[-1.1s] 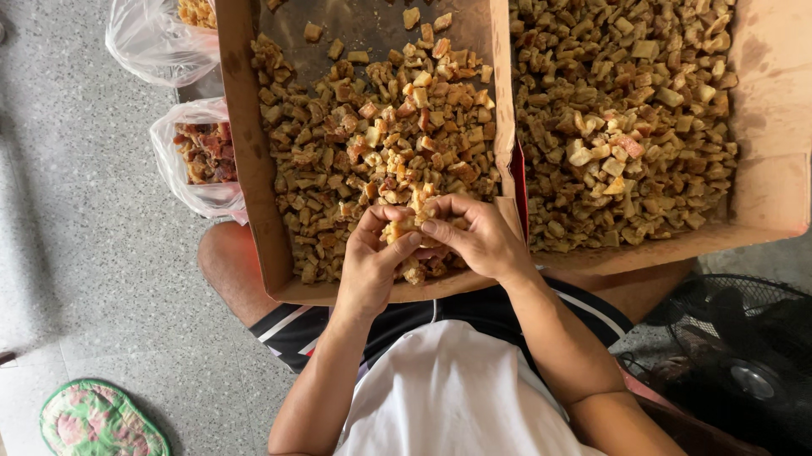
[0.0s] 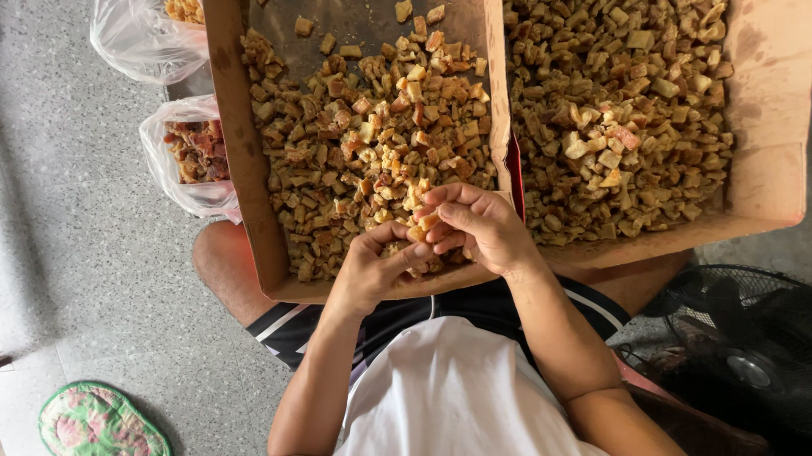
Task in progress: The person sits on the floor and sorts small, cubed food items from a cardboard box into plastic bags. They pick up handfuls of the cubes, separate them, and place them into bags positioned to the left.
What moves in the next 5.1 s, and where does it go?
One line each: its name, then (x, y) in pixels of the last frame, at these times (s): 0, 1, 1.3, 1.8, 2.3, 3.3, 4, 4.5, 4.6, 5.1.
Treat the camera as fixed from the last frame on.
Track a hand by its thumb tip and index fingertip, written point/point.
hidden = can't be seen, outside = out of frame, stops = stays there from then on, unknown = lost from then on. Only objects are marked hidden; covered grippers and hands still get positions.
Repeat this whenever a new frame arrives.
clump of food cubes: (422, 227) (432, 235) (393, 243) (396, 229) (414, 230) (428, 249) (410, 236) (407, 227) (407, 225) (418, 230)
handful of loose food cubes: hidden hidden (464, 231) (458, 231) (465, 241) (483, 247) (458, 245) (461, 240) (461, 244) hidden
left hand: (423, 247)/(420, 243) (426, 255)/(425, 232) (359, 208)/(399, 192) (364, 207)/(402, 189) (412, 243)/(416, 227) (426, 271)/(425, 226) (410, 253)/(405, 220) (393, 242)/(391, 203) (404, 248)/(399, 211) (399, 240)/(402, 218)
right hand: (450, 204)/(431, 199) (448, 199)/(434, 204) (467, 192)/(445, 208) (423, 245)/(415, 205) (437, 232)/(431, 210) (450, 255)/(436, 238) (425, 249)/(416, 234) (429, 241)/(418, 217) (428, 246)/(418, 218) (446, 228)/(430, 218)

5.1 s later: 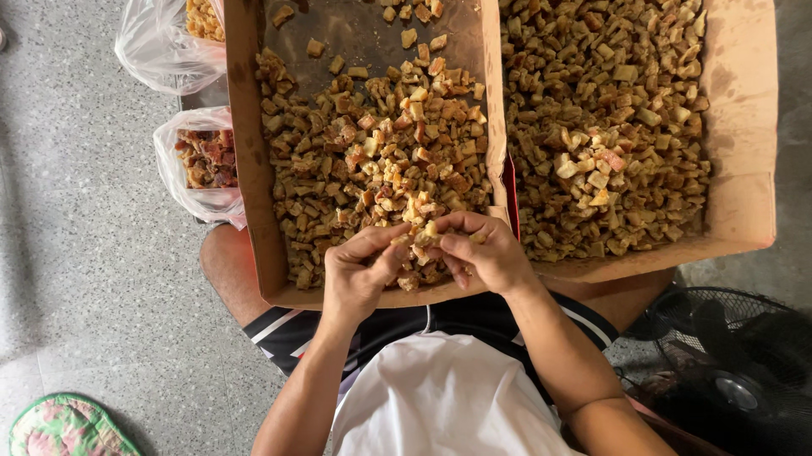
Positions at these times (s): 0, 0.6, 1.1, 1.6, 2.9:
clump of food cubes: (422, 238) (421, 237) (425, 250) (405, 244) (400, 236)
handful of loose food cubes: hidden hidden (455, 247) (481, 230) (599, 165)
left hand: (404, 247)/(407, 226) (418, 254)/(413, 240) (438, 267)/(430, 233) (372, 232)/(412, 206) (374, 224)/(398, 211)
right hand: (448, 237)/(433, 228) (443, 237)/(430, 238) (460, 210)/(435, 209) (500, 204)/(486, 214) (448, 237)/(429, 218)

